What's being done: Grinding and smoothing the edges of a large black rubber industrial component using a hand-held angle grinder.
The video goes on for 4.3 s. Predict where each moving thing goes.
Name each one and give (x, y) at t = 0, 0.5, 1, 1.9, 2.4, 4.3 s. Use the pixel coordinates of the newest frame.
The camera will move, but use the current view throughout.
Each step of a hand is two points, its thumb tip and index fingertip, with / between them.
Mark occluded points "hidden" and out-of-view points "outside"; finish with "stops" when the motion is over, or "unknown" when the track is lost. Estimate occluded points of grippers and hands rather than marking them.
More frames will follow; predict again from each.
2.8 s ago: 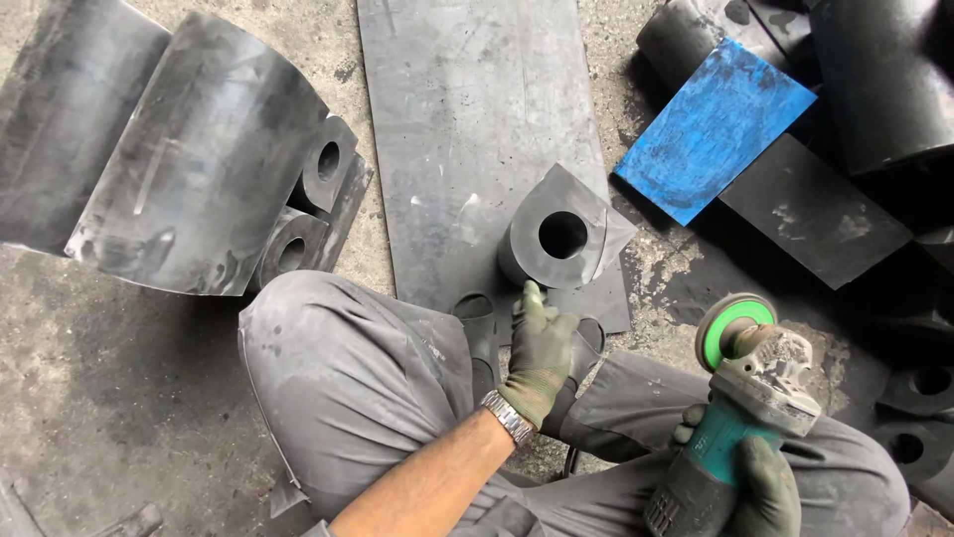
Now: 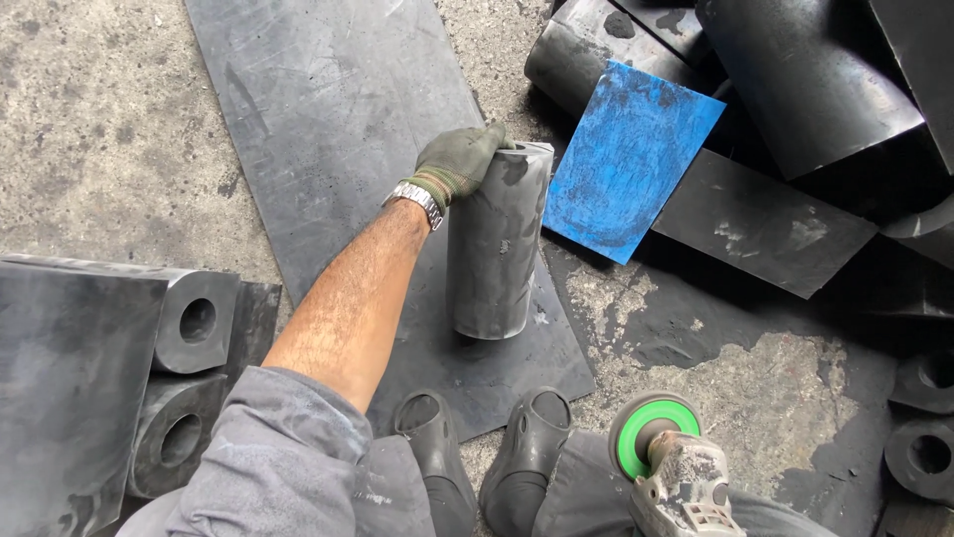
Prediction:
teal angle grinder with green disc: hidden hidden (677, 490) (640, 482) (626, 463) (650, 459)
black rubber D-shaped block with bore: (496, 242) (499, 254) (481, 338) (487, 353) (471, 348) (471, 348)
left hand: (498, 127)/(504, 149) (518, 218)/(504, 186) (458, 402)/(482, 356) (479, 401)/(478, 384) outside unknown

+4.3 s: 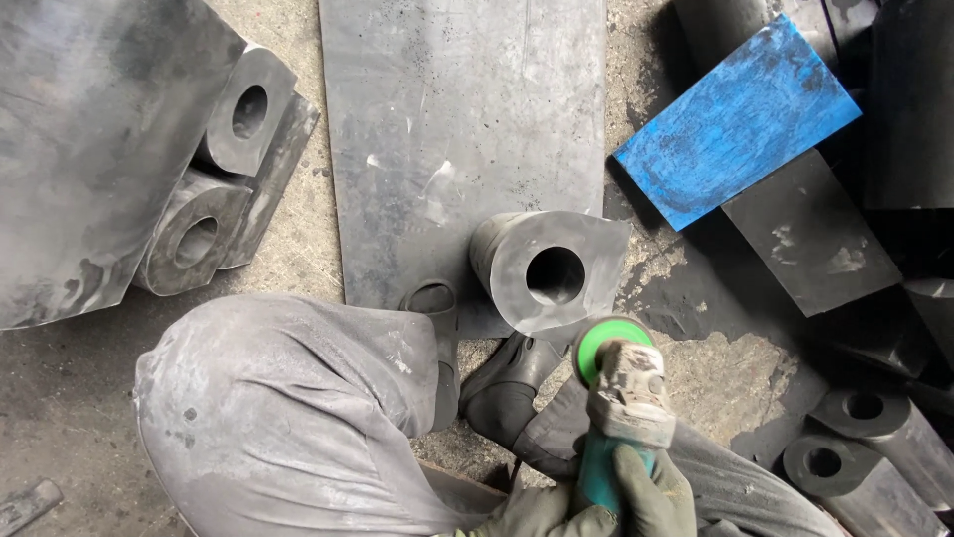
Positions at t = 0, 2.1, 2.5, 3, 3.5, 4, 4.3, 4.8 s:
teal angle grinder with green disc: (623, 422) (593, 437) (596, 434) (630, 466) (606, 448) (599, 444) (608, 440) (605, 448)
right hand: (617, 451)/(605, 422) (598, 475)/(590, 446) (599, 465)/(590, 437) (611, 480)/(602, 451) (604, 473)/(608, 443) (597, 472)/(598, 440) (604, 458)/(596, 439) (604, 466)/(597, 444)

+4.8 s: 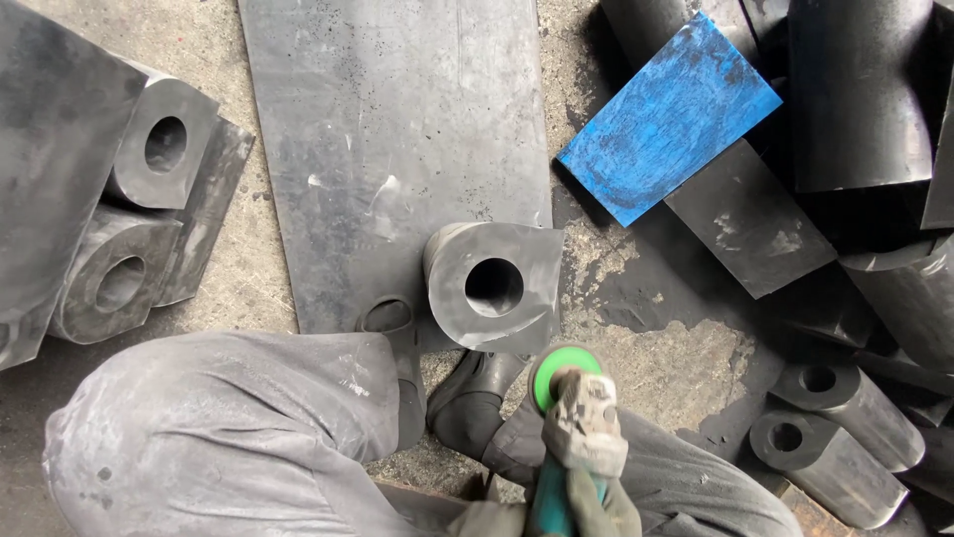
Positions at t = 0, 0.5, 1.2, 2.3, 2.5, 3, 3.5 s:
teal angle grinder with green disc: (580, 445) (572, 444) (587, 430) (563, 414) (623, 408) (651, 450) (594, 448)
black rubber D-shaped block with bore: (490, 285) (490, 285) (490, 285) (490, 285) (490, 285) (497, 286) (532, 303)
right hand: (579, 462)/(573, 441) (566, 464)/(571, 431) (577, 458)/(583, 421) (558, 447)/(561, 413) (626, 430)/(607, 413) (660, 468)/(623, 445) (591, 465)/(576, 444)

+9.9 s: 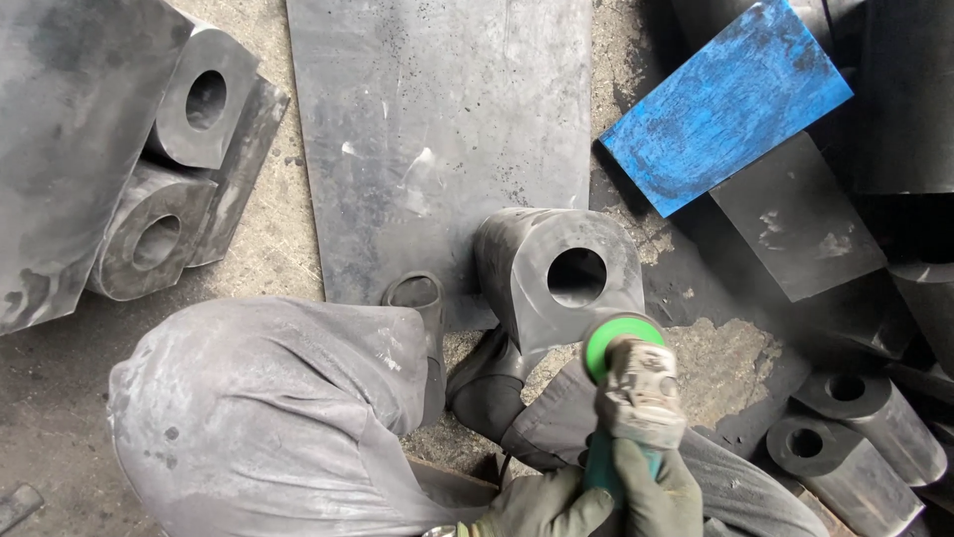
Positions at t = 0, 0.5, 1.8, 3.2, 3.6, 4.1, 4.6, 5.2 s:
teal angle grinder with green disc: (635, 415) (680, 410) (589, 371) (595, 352) (591, 359) (598, 335) (626, 323) (647, 356)
right hand: (623, 446)/(623, 414) (690, 434)/(663, 418) (591, 444)/(609, 386) (587, 421)/(603, 363) (582, 426)/(602, 370) (590, 400)/(605, 350) (625, 376)/(626, 340) (646, 409)/(638, 381)

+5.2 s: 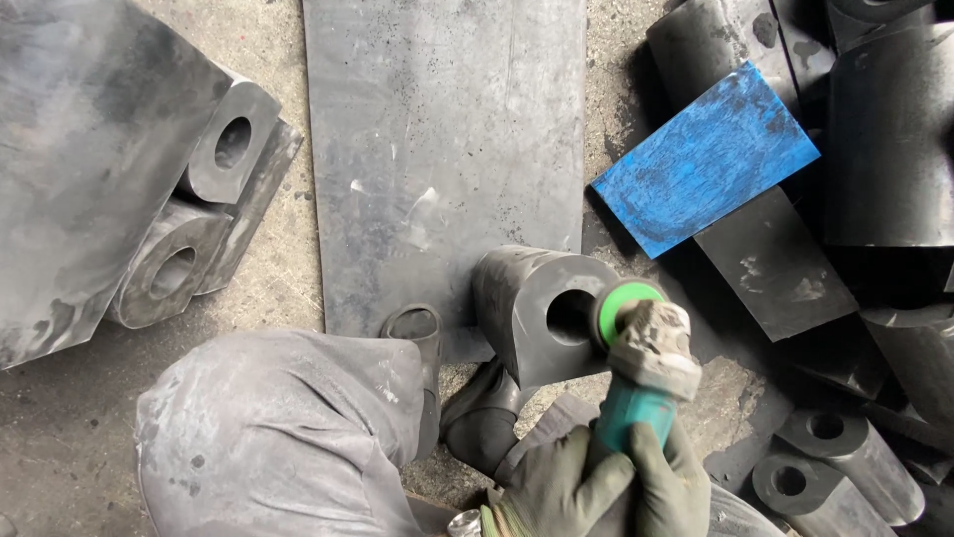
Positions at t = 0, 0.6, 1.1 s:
teal angle grinder with green disc: (644, 377) (633, 360) (665, 401)
left hand: (624, 464)/(601, 440) (621, 452)/(597, 442) (633, 485)/(607, 465)
right hand: (642, 429)/(634, 401) (629, 412)/(627, 382) (662, 454)/(654, 420)

